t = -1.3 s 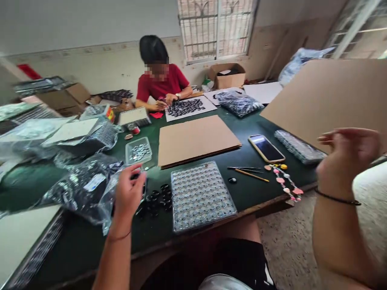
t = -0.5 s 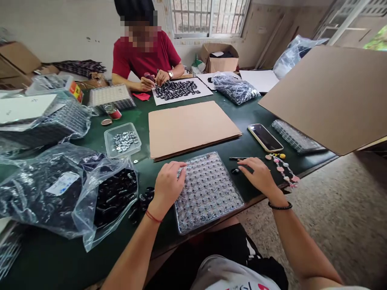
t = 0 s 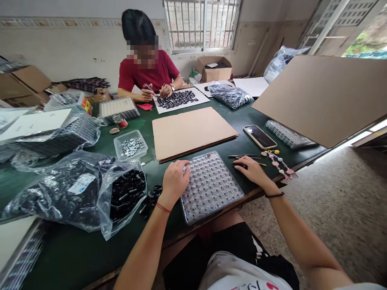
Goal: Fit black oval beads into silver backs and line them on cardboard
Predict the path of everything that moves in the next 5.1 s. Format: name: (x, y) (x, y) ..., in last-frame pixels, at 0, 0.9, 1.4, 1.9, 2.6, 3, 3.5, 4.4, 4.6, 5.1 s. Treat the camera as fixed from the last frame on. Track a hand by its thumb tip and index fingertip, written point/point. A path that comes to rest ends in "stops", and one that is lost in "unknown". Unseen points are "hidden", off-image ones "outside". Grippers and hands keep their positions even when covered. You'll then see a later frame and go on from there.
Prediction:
wooden pick-up pencil: (260, 164) (260, 164) (260, 164) (260, 164) (260, 164) (260, 164) (260, 164) (260, 164) (253, 160) (226, 132)
black oval bead: (227, 149) (214, 120) (232, 128) (236, 125) (163, 153) (164, 156) (164, 156) (165, 151) stops
left hand: (189, 167)/(189, 164) (160, 158)/(154, 151) (167, 157)/(163, 152) (165, 157)/(159, 151) (147, 158)/(143, 152) (142, 158)/(138, 152) (141, 158)/(136, 152) (177, 162)/(176, 161) (171, 165)/(169, 164) (166, 177)/(165, 179)
right hand: (236, 166)/(233, 164) (213, 120)/(214, 120) (231, 127)/(232, 127) (236, 126)/(237, 125) (163, 153)/(164, 152) (163, 153)/(165, 153) (165, 156)/(166, 155) (253, 156)/(250, 156) (259, 163)/(252, 162) (218, 139)/(219, 147)

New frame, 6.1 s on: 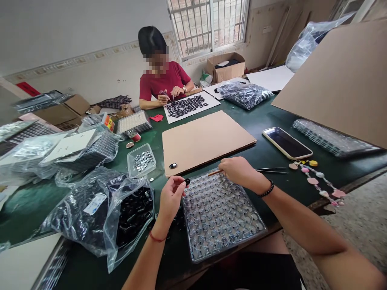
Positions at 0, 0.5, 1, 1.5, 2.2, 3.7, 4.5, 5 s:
wooden pick-up pencil: (219, 171) (220, 170) (221, 160) (215, 188) (222, 180) (220, 194) (216, 203) (202, 186)
black oval bead: (187, 182) (191, 183) (183, 188) (185, 191) (188, 196) (194, 192) (191, 193) (196, 193)
left hand: (184, 183)/(183, 183) (189, 184)/(188, 183) (181, 180)/(186, 186) (198, 193)/(201, 190) (187, 186)/(192, 183) (202, 195)/(200, 186) (195, 191)/(198, 187) (200, 194)/(198, 188)
right hand: (225, 170)/(226, 174) (224, 169)/(225, 173) (217, 159)/(223, 165) (204, 193)/(204, 195) (210, 182)/(208, 186) (206, 195)/(206, 198) (204, 203)/(204, 206) (198, 194)/(198, 189)

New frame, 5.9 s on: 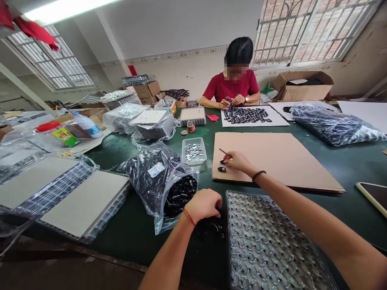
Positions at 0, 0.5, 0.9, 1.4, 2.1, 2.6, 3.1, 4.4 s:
wooden pick-up pencil: (227, 154) (229, 153) (322, 190) (279, 189) (275, 214) (289, 210) (302, 203) (288, 216)
black oval bead: hidden hidden (242, 197) (243, 203) (245, 207) (239, 198) (247, 203) (251, 203)
left hand: (220, 217)/(220, 209) (228, 198)/(228, 197) (253, 200)/(250, 201) (256, 202)/(253, 198) (256, 207)/(251, 214) (248, 195)/(243, 201) (262, 207)/(258, 198) (263, 213)/(258, 204)
right hand: (226, 161)/(223, 161) (227, 156)/(227, 160) (312, 186)/(305, 194) (272, 195)/(272, 198) (263, 214)/(265, 215) (274, 207)/(269, 209) (288, 199)/(280, 204) (273, 211)/(270, 214)

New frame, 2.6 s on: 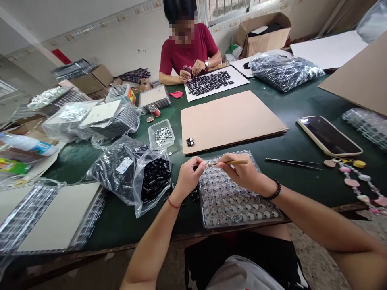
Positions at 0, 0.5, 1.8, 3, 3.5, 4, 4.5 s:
wooden pick-up pencil: (232, 163) (238, 154) (232, 168) (222, 155) (199, 122) (190, 129) (230, 124)
black oval bead: (196, 168) (201, 170) (209, 167) (212, 168) (191, 133) (188, 139) (188, 137)
left hand: (205, 162)/(204, 168) (215, 168)/(215, 161) (219, 172)/(217, 166) (212, 166)/(215, 165) (195, 183)/(198, 180) (196, 181)/(198, 180) (194, 178)/(197, 171)
right hand: (219, 165)/(219, 167) (227, 155)/(226, 161) (220, 168)/(221, 171) (214, 169)/(213, 168) (196, 132)/(195, 130) (192, 136)/(191, 136) (224, 120)/(221, 130)

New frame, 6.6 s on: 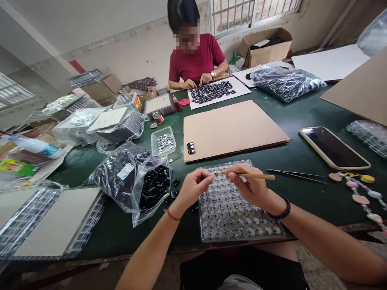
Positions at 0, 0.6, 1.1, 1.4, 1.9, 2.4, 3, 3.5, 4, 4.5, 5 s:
wooden pick-up pencil: (248, 175) (236, 182) (232, 187) (230, 157) (220, 167) (219, 149) (188, 135) (227, 134) (232, 158) (219, 184) (235, 170)
black oval bead: (203, 178) (210, 181) (210, 181) (208, 181) (215, 180) (212, 159) (189, 142) stops
black oval bead: hidden hidden hidden hidden hidden hidden hidden (189, 175) (198, 182) (203, 185) (196, 179)
left hand: (214, 177)/(211, 179) (219, 184)/(219, 178) (218, 183)/(220, 179) (218, 184)/(220, 180) (222, 186)/(218, 176) (176, 186)/(178, 179) (187, 176)/(186, 175) (196, 173)/(194, 174) (210, 180)/(207, 184) (211, 182)/(212, 186) (199, 169)/(197, 178)
right hand: (229, 175)/(225, 177) (223, 183)/(220, 185) (221, 187)/(218, 189) (226, 165)/(230, 178) (217, 181)/(215, 178) (213, 161)/(214, 158) (190, 141)/(190, 142) (219, 133)/(221, 144) (222, 162)/(225, 166) (211, 185)/(217, 187) (220, 172)/(220, 176)

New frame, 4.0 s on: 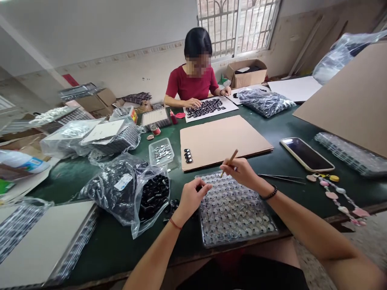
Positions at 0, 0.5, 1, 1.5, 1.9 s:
wooden pick-up pencil: (229, 164) (219, 187) (232, 173) (238, 167) (238, 167)
black oval bead: (199, 188) (204, 190) (198, 185) (191, 179) hidden
left hand: (211, 185)/(207, 189) (211, 187)/(212, 192) (200, 175)/(198, 183) (200, 174)/(200, 173) (189, 167)/(188, 171)
right hand: (220, 167)/(223, 171) (212, 188)/(217, 190) (219, 175)/(219, 180) (228, 167)/(225, 171) (227, 167)/(223, 170)

